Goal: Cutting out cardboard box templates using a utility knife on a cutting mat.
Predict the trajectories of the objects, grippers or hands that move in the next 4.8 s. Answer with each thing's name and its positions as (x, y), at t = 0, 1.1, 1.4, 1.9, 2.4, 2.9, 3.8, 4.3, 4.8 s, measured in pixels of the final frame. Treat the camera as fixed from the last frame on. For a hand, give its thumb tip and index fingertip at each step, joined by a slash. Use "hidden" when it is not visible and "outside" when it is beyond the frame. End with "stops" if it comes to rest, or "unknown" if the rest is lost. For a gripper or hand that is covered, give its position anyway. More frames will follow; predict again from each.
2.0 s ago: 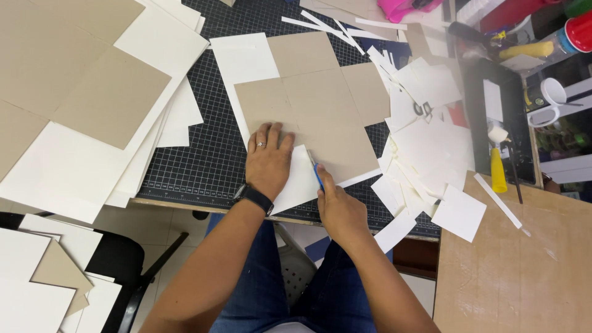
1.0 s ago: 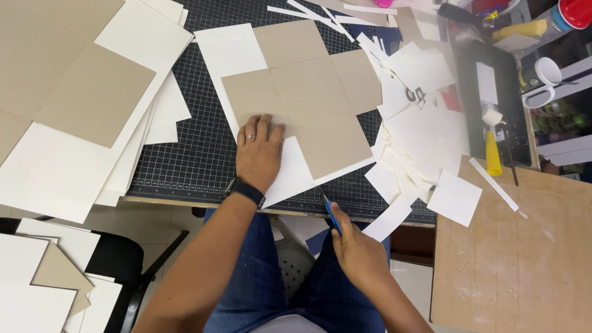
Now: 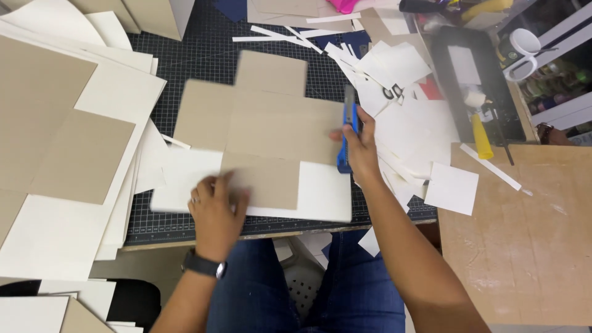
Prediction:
blue utility knife: (349, 128) (314, 176) (314, 179) (321, 207) (327, 234) (342, 209) (376, 157) (345, 115) (342, 116)
white paper square: hidden hidden hidden (335, 176) (335, 176) (338, 178) (396, 131) stops
left hand: (246, 193)/(231, 174) (300, 175)/(298, 161) (301, 175)/(297, 161) (301, 175)/(297, 161) (300, 173)/(297, 160) (295, 175)/(304, 159) (322, 130)/(323, 117) (319, 122)/(323, 111) (320, 122)/(323, 111)
right hand: (348, 128)/(358, 110) (316, 193)/(316, 170) (315, 196)/(314, 175) (322, 230)/(322, 206) (326, 254)/(328, 226) (342, 230)/(344, 203) (370, 171)/(375, 147) (345, 123)/(346, 104) (343, 126)/(342, 110)

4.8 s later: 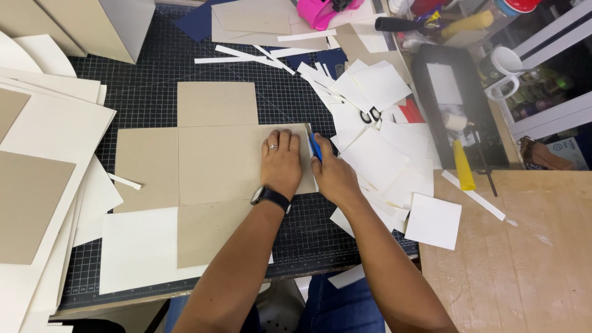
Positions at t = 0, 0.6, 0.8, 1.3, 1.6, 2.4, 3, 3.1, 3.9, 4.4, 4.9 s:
blue utility knife: (315, 147) (318, 161) (321, 178) (327, 208) (331, 227) (351, 214) (295, 168) (294, 174) (240, 233) (234, 226) (246, 236)
cross-shaped cardboard template with white backing: (220, 164) (220, 164) (220, 164) (220, 164) (220, 164) (220, 167) (212, 159) (218, 159) (228, 144) stops
thin white paper strip: hidden (312, 150) (312, 150) (312, 150) (320, 160) hidden hidden hidden hidden hidden hidden
left hand: (293, 152)/(296, 139) (296, 150)/(297, 140) (298, 150)/(297, 141) (298, 149)/(296, 140) (298, 148)/(295, 139) (176, 212)/(174, 196) (259, 259)/(257, 238) (267, 257)/(266, 236) (211, 212)/(205, 193) stops
right hand: (317, 159)/(316, 140) (316, 178)/(316, 158) (320, 196)/(320, 175) (328, 226)/(327, 204) (331, 244)/(330, 220) (344, 221)/(355, 194) (291, 173)/(300, 147) (287, 182)/(297, 155) (245, 250)/(236, 220) (243, 247)/(238, 220) (258, 257)/(249, 229)

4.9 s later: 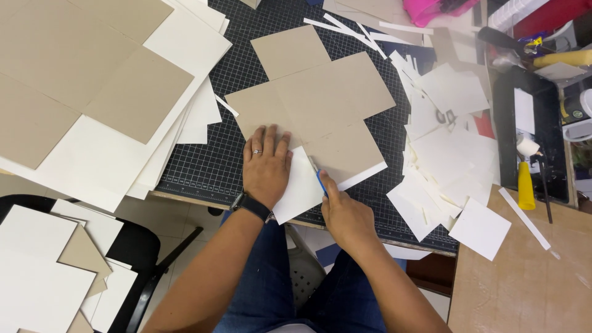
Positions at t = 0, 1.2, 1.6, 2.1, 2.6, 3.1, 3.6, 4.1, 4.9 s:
blue utility knife: (321, 180) (346, 227) (356, 239) (419, 227) (484, 213) (439, 176) (390, 137) (373, 117) (365, 122)
cross-shaped cardboard template with white backing: (317, 98) (317, 98) (317, 98) (317, 98) (319, 109) (318, 158) (306, 159) stops
white paper square: (297, 188) (297, 188) (293, 180) (358, 215) (439, 185) stops
left hand: (290, 152)/(287, 136) (295, 158)/(290, 137) (288, 212)/(295, 206) (319, 222)/(326, 199) (286, 120)/(268, 90) (296, 192)/(278, 165) (346, 112)/(350, 104) stops
right hand: (328, 200)/(324, 176) (350, 249)/(348, 217) (341, 246)/(349, 225) (393, 226)/(412, 217) (469, 201)/(479, 205) (425, 174)/(430, 174) (385, 142)/(400, 123) (367, 129)/(378, 106) (361, 138)/(367, 116)

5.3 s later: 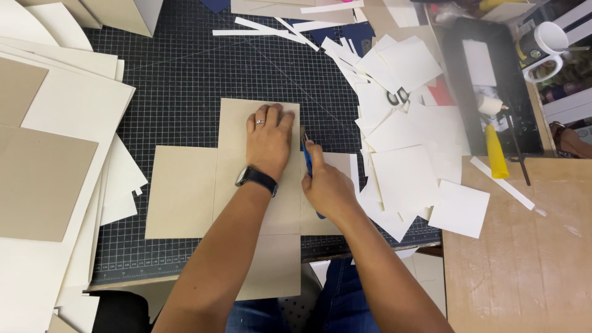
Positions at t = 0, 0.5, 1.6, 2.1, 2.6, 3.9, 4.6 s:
blue utility knife: (307, 158) (307, 174) (362, 188) (363, 211) (364, 241) (404, 235) (373, 225)
left hand: (290, 124)/(291, 117) (289, 124)/(292, 116) (343, 185)/(342, 167) (345, 185)/(342, 167) (345, 184)/(342, 166) (191, 198)/(176, 184) (151, 244)/(154, 228)
right hand: (309, 177)/(307, 149) (309, 197)/(307, 166) (360, 203)/(363, 178) (361, 230)/(362, 204) (363, 263)/(365, 231) (400, 249)/(406, 221) (364, 229)/(385, 204)

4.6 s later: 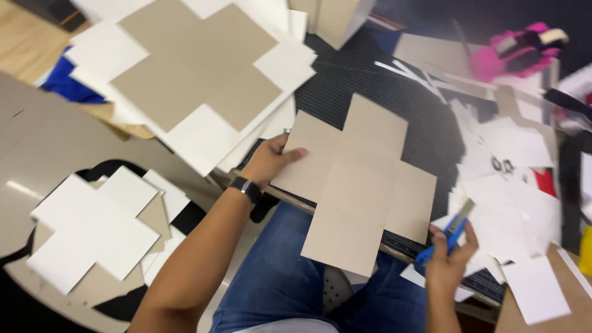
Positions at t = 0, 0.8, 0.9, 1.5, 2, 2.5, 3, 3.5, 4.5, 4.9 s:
blue utility knife: (448, 237) (442, 236) (440, 235) (437, 234) (442, 235) (446, 236) (446, 234) (406, 195) (398, 192) (399, 208)
cross-shaped cardboard template with white backing: (363, 180) outside outside (111, 221) stops
cross-shaped cardboard template with white backing: (196, 61) (196, 61) (196, 61) (196, 61) (201, 68) (262, 77) (363, 131) stops
left hand: (305, 152)/(307, 146) outside outside (187, 167)/(173, 131) (210, 147)/(203, 142) (328, 146)/(322, 144) (403, 187)/(409, 178) (384, 180)/(389, 170) stops
right hand: (438, 235)/(466, 225) (434, 234)/(460, 225) (432, 233)/(458, 225) (428, 233)/(455, 222) (434, 234)/(459, 223) (439, 235)/(463, 224) (439, 235)/(462, 220) (400, 205)/(409, 183) (397, 207)/(400, 187) (397, 226)/(401, 204)

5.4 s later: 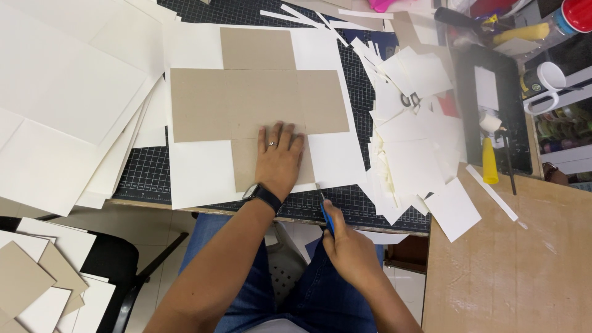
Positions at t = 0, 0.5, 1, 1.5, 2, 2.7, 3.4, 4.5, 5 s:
blue utility knife: (327, 213) (350, 223) (317, 190) (280, 166) (277, 164) (276, 161) (280, 165) (305, 211) (333, 196)
cross-shaped cardboard template with white backing: (263, 103) (263, 103) (278, 91) stops
left hand: (301, 149)/(300, 137) (260, 178)/(254, 159) (280, 157)/(284, 143) (257, 139)/(256, 130) (255, 139)/(255, 133) (254, 139)/(253, 133) (255, 137)/(254, 132) (254, 137)/(253, 128) (240, 104)/(234, 94)
right hand: (326, 234)/(326, 202) (344, 235)/(351, 204) (310, 204)/(321, 174) (278, 182)/(281, 152) (277, 178)/(278, 150) (276, 177)/(277, 149) (286, 185)/(283, 161) (307, 231)/(305, 201) (322, 206)/(343, 175)

